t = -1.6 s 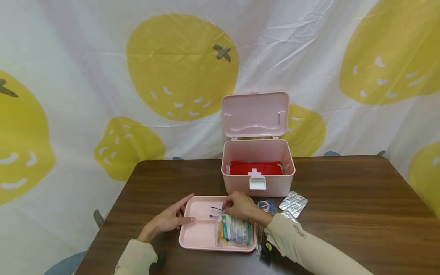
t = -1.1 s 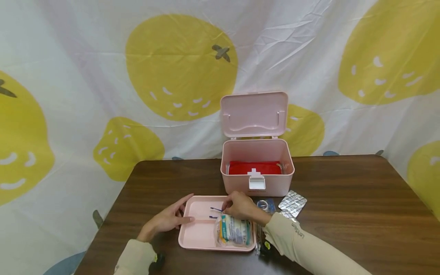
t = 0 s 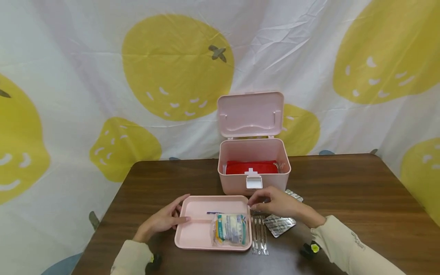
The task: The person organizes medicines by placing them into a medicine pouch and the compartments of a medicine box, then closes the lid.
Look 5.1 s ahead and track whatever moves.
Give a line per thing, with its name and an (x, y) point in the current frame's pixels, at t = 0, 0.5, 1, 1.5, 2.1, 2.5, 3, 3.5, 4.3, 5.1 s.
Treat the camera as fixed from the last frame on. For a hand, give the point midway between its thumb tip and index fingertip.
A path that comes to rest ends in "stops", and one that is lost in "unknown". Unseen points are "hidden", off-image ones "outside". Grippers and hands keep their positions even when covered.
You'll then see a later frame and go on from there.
clear packet of brown cotton swabs: (259, 235) (259, 235) (259, 235) (259, 236) (261, 238) (265, 232) (264, 216) (266, 210) (228, 205) (217, 199)
right hand: (251, 203) (259, 215) (257, 220) (258, 222) (260, 216) (264, 214) (271, 203) (273, 198) (239, 201) (226, 194)

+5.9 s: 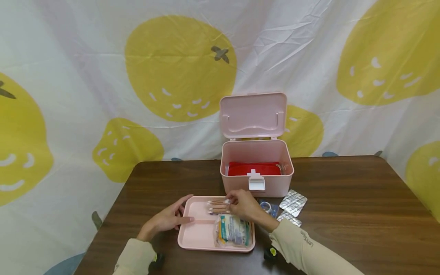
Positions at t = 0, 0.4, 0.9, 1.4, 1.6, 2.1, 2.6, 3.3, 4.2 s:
right hand: (229, 201) (229, 201) (229, 200) (239, 201) (246, 201) (265, 199) (266, 199) (264, 204) (265, 200)

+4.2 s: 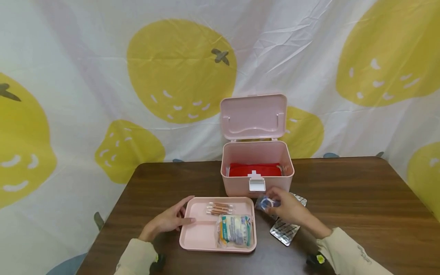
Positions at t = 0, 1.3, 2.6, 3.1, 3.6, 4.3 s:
tape roll in blue wrapper: (267, 204) (214, 201) (213, 209) (212, 210) stops
right hand: (266, 201) (214, 197) (213, 207) (213, 208) (216, 203) (249, 210)

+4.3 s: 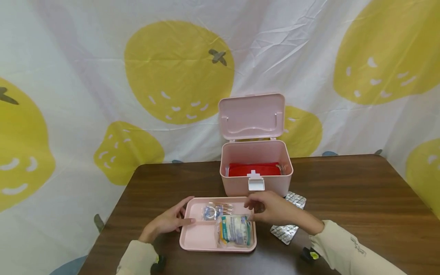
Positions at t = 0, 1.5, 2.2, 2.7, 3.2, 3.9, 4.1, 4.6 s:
silver blister pack of capsules: (296, 200) (293, 205) (298, 205) (296, 204) (264, 211) (236, 209) (234, 208) (226, 210)
right hand: (249, 210) (291, 196) (296, 196) (297, 194) (269, 201) (245, 202) (241, 203) (235, 200)

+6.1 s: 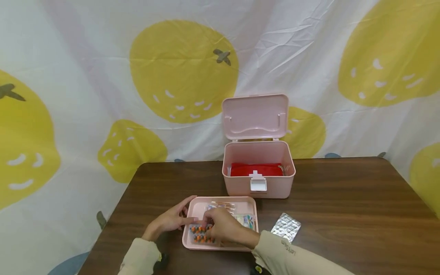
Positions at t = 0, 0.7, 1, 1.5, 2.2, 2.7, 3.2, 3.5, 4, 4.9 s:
silver blister pack of capsules: (286, 228) (286, 228) (286, 228) (286, 228) (286, 228) (286, 230) (286, 230) (288, 226) (284, 219) (268, 210)
right hand: (211, 226) (208, 227) (207, 227) (227, 216) (278, 211) (286, 215) (287, 220) (285, 216) (280, 210) (269, 203)

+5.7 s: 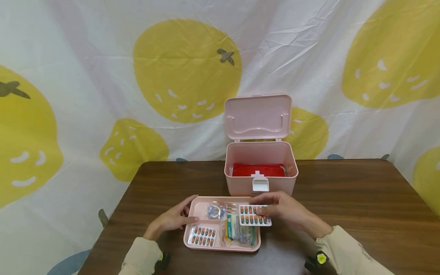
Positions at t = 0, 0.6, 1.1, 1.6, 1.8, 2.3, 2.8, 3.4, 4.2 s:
silver blister pack of capsules: (255, 215) (226, 212) (210, 223) (203, 233) stops
right hand: (254, 203) (229, 200) (215, 212) (210, 222) (210, 225) (209, 226) (243, 203) (258, 206) (260, 202)

